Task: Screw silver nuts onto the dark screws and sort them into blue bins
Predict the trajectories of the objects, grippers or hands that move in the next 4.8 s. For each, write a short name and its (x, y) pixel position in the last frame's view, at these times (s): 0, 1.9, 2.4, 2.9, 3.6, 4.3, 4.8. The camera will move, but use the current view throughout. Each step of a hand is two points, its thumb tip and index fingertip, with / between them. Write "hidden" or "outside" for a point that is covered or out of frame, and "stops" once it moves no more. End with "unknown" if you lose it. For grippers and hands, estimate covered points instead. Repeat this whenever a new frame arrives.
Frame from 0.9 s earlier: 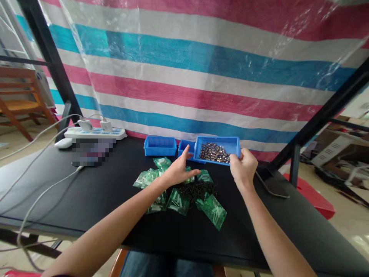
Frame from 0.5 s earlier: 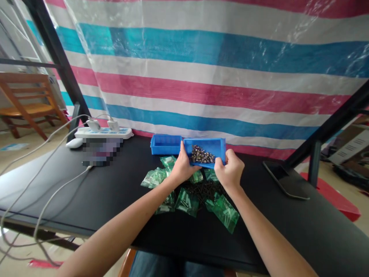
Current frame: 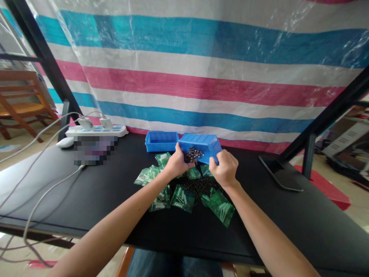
blue plastic bin: (199, 148) hidden (235, 151) stops

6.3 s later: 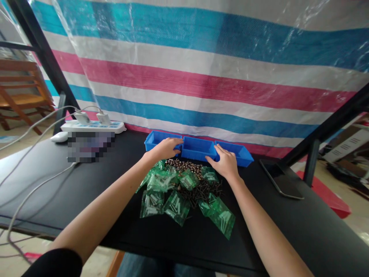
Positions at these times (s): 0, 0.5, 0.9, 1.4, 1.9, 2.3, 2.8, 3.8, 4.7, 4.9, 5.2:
left hand: (178, 151)/(184, 142) (182, 155)/(189, 144) (180, 156)/(186, 145) (179, 157)/(186, 146) (178, 154)/(185, 144) (179, 154)/(184, 144) (178, 153)/(183, 139) (175, 154)/(183, 144) (175, 152)/(183, 144) (182, 152)/(185, 151) (184, 160)/(184, 163)

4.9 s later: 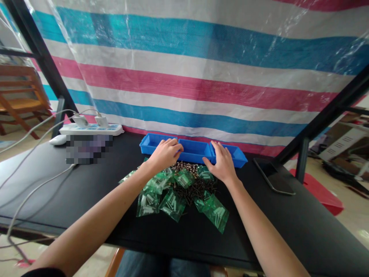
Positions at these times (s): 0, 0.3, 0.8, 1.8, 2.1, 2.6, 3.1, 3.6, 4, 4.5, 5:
left hand: (179, 152)/(182, 151) (182, 159)/(182, 162) (180, 161)/(179, 164) (189, 162)/(189, 161) (192, 162)/(192, 165) (192, 162)/(190, 168) (193, 164)/(193, 165) (193, 159)/(191, 167) (193, 163)/(192, 167) stops
right hand: (205, 157)/(211, 142) (205, 158)/(207, 144) (201, 160)/(201, 150) (193, 164)/(192, 163) stops

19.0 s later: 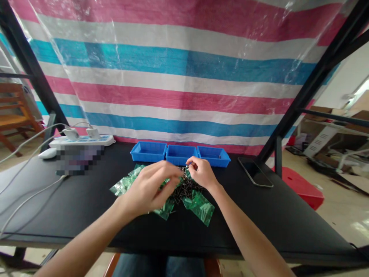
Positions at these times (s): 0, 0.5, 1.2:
right hand: (191, 167)/(186, 167) (182, 171)/(179, 171) (177, 170)/(175, 167)

